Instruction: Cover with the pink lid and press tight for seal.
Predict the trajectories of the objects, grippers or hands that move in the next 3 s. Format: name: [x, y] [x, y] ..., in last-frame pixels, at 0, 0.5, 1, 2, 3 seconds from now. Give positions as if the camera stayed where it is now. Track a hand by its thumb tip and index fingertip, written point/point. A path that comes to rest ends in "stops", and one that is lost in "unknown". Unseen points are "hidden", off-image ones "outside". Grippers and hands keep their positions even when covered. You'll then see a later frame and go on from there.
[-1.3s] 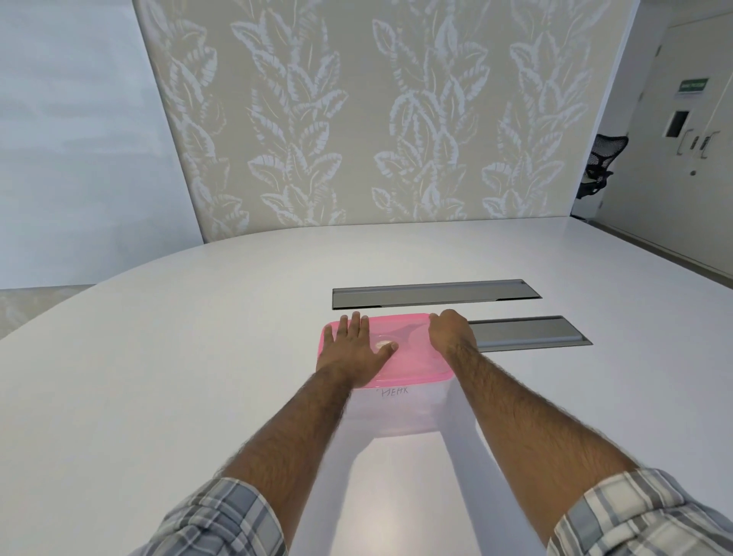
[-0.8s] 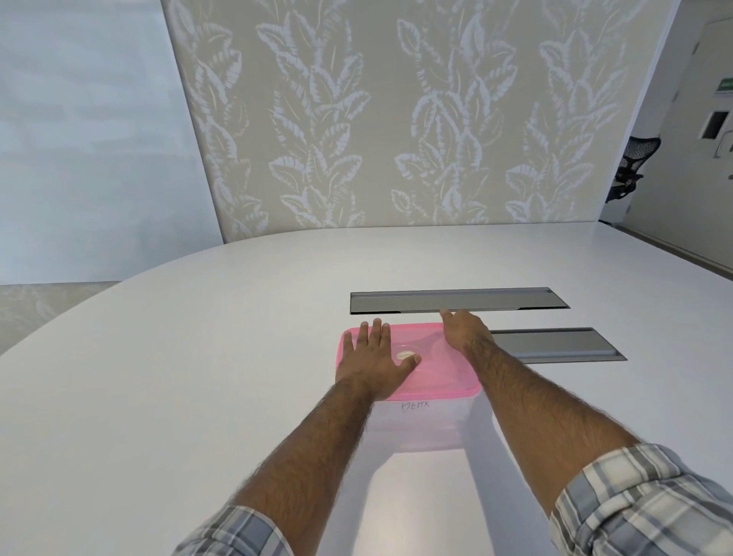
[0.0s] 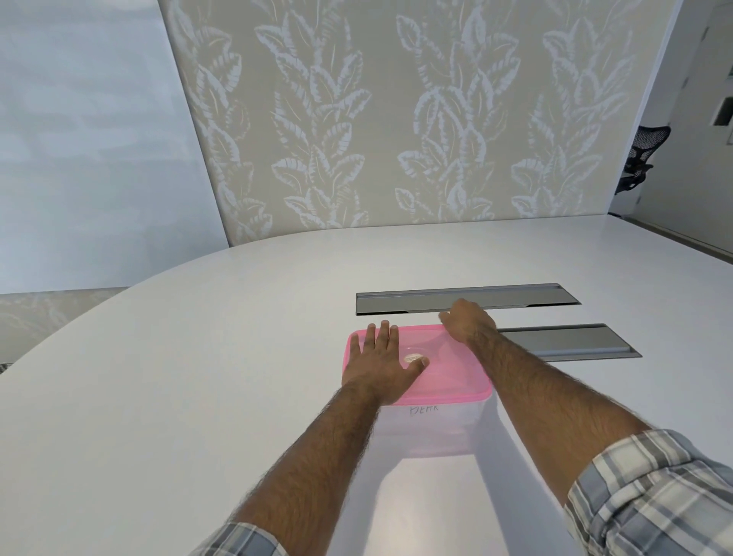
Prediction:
left hand: [421, 357]/[391, 324] [423, 358]/[393, 326] [422, 358]/[393, 326] [420, 355]/[397, 326] [406, 352]/[390, 326]
right hand: [449, 314]/[455, 322] [447, 310]/[451, 316] [442, 313]/[451, 323] [433, 332]/[448, 330] [420, 345]/[443, 324]

